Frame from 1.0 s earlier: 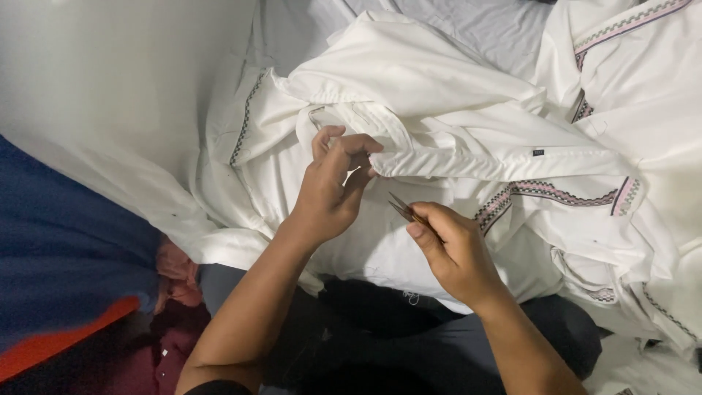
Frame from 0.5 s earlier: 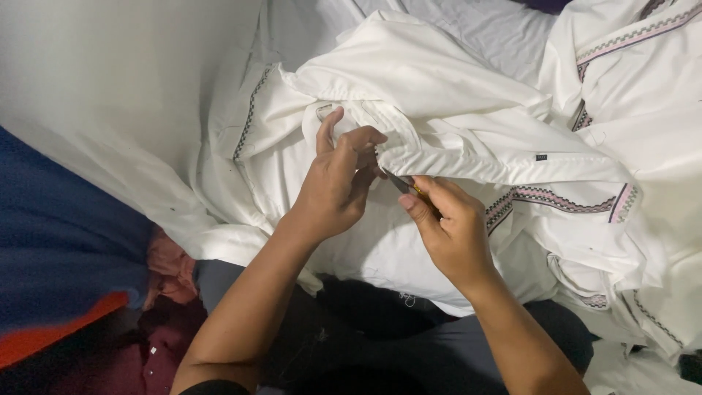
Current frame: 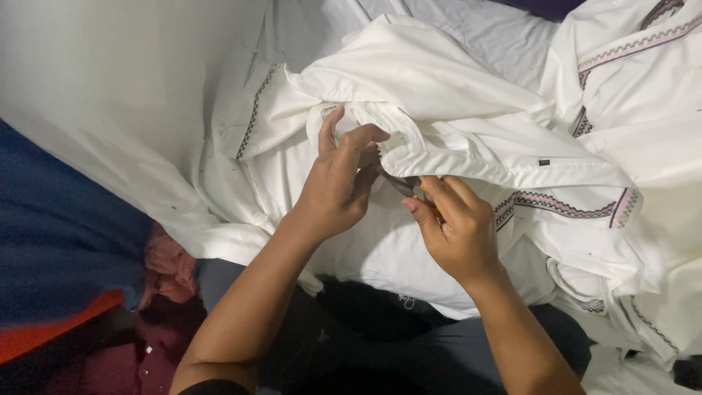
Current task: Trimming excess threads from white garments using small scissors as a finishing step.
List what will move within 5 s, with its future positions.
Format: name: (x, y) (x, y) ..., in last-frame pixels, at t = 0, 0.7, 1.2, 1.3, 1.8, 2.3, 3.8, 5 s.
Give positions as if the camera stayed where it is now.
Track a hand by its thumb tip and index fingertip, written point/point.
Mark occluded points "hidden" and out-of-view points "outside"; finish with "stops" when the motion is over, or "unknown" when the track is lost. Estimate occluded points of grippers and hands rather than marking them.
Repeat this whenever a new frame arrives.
yellow-handled thread snips: (412, 189) (413, 180) (448, 208) (434, 203) (488, 183) (477, 192) (447, 203) (462, 200)
white shirt with patterned trim: (435, 124) (436, 123) (437, 125) (437, 124) (448, 128) (447, 135) (456, 136) (453, 137)
left hand: (378, 163)/(387, 136) (382, 162)/(382, 132) (366, 142)/(383, 137) (373, 150)/(387, 147) (392, 156)/(396, 161) (441, 200)/(433, 185) (433, 188)/(423, 193) (429, 183)/(423, 183)
right hand: (408, 199)/(416, 177) (409, 185)/(413, 178) (424, 196)/(441, 184) (427, 185)/(440, 173) (469, 182)/(468, 181) (458, 197)/(458, 198) (445, 215)/(451, 197) (458, 207)/(467, 190)

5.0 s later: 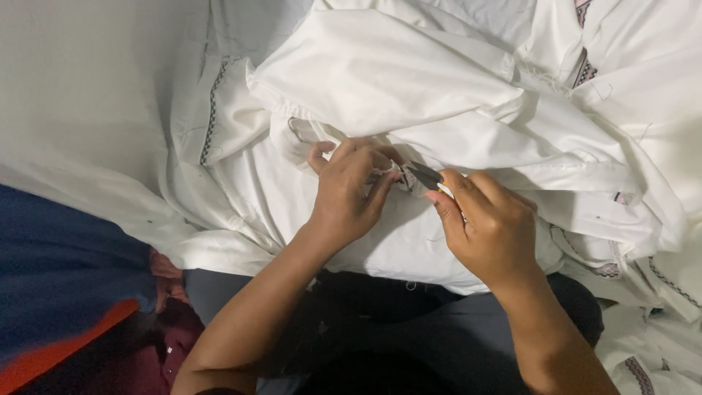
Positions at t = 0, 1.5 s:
yellow-handled thread snips: (435, 183) (420, 185)
right hand: (431, 191)/(440, 170) (424, 192)/(422, 181)

